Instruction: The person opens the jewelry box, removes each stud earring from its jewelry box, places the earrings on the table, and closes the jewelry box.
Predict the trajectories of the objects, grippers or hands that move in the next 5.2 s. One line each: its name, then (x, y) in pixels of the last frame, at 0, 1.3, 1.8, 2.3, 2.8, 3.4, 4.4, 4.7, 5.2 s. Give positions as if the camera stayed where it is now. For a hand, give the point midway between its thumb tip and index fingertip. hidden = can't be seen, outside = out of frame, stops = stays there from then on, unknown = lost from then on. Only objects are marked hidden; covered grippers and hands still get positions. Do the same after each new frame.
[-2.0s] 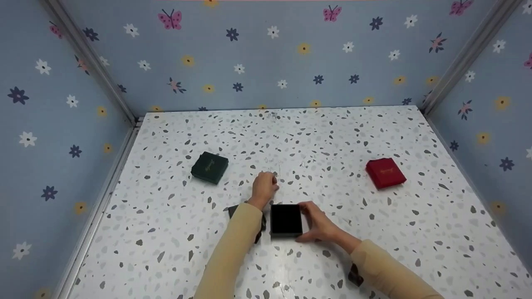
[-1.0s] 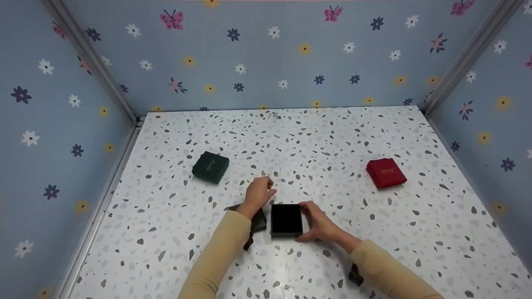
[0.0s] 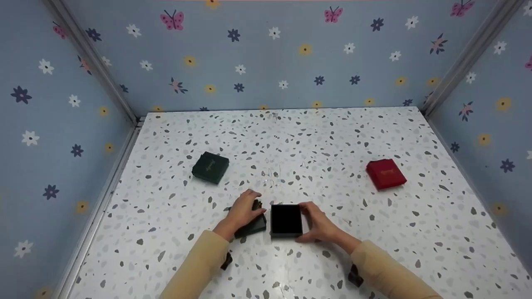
dark green jewelry box lid with gold lettering: (249, 221) (252, 218) (252, 217) (257, 217) (268, 217) (281, 218) (293, 219) stops
left hand: (257, 198) (254, 211) (254, 210) (260, 210) (270, 211) (284, 212) (294, 213) stops

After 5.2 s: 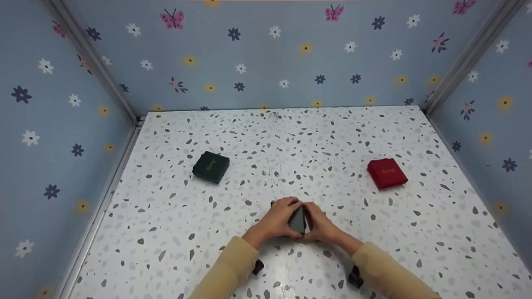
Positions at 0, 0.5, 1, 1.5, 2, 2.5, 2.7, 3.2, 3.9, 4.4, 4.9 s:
dark jewelry box base with black insert: (291, 222) (291, 222) (291, 222) (291, 222) (291, 222) (284, 236) stops
left hand: (294, 213) (296, 213) (294, 216) (293, 215) (285, 199) (270, 186) (263, 182) (246, 174) (225, 167) (214, 161) (208, 160)
right hand: (290, 216) (292, 215) (295, 217) (294, 215) (287, 213) (278, 219) stops

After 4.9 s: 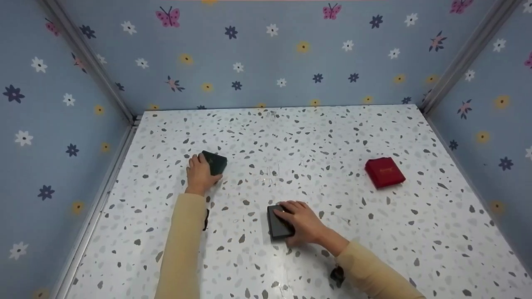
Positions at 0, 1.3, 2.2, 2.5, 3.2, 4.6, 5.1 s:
dark green jewelry box lid with gold lettering: (282, 220) (305, 207) (324, 194) (331, 195) (348, 195) (380, 205) (390, 206)
dark jewelry box base with black insert: (280, 235) (302, 224) (319, 209) (326, 209) (343, 209) (374, 216) (383, 216)
dark green jewelry box lid with gold lettering: (211, 164) (212, 163) (223, 163) (229, 166) (245, 179) (273, 202) (282, 211)
dark jewelry box base with black insert: (216, 172) (218, 171) (229, 173) (235, 178) (250, 190) (277, 215) (285, 224)
left hand: (205, 160) (206, 162) (217, 161) (222, 164) (238, 177) (265, 201) (274, 210)
right hand: (273, 220) (297, 208) (315, 194) (322, 194) (340, 194) (373, 203) (384, 204)

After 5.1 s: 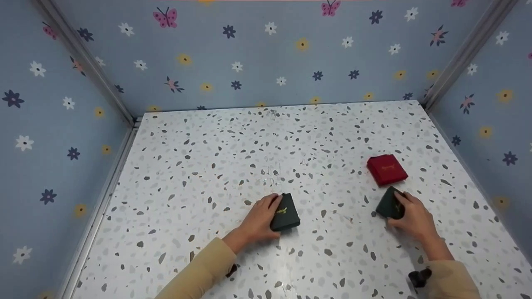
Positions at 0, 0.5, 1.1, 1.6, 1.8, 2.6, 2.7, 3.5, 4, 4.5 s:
dark green jewelry box lid with gold lettering: (392, 203) (396, 203) (397, 203) (397, 203) (397, 203) (398, 203) (398, 204) (403, 206) stops
dark jewelry box base with black insert: (386, 213) (390, 213) (391, 213) (390, 213) (390, 213) (390, 213) (390, 213) (403, 220) stops
dark green jewelry box lid with gold lettering: (283, 211) (289, 217) stops
dark jewelry box base with black insert: (286, 226) (291, 233) stops
left hand: (276, 210) (282, 216) stops
right hand: (386, 202) (390, 201) (389, 201) (389, 202) (389, 202) (388, 201) (388, 200) (361, 195) (337, 197) (323, 204)

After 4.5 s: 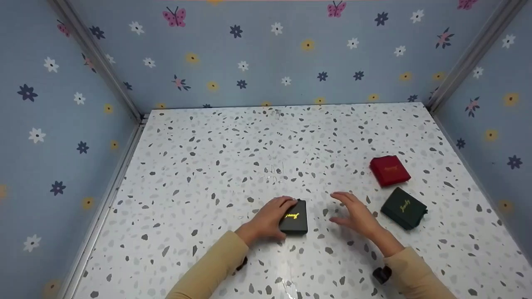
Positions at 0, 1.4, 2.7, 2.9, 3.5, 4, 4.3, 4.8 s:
right hand: (324, 203) (301, 212) (297, 212) stops

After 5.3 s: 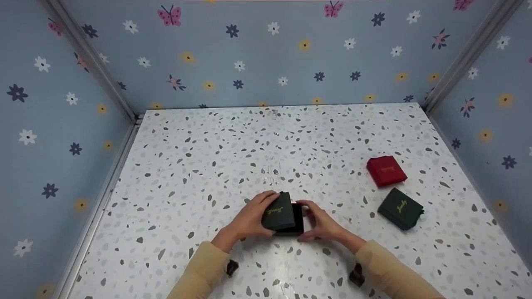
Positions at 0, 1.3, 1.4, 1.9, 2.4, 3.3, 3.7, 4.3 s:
dark green jewelry box lid with gold lettering: (277, 211) (253, 213) stops
left hand: (270, 209) (249, 211) (249, 212) (250, 215) (250, 212) (266, 206) (274, 206) (280, 206)

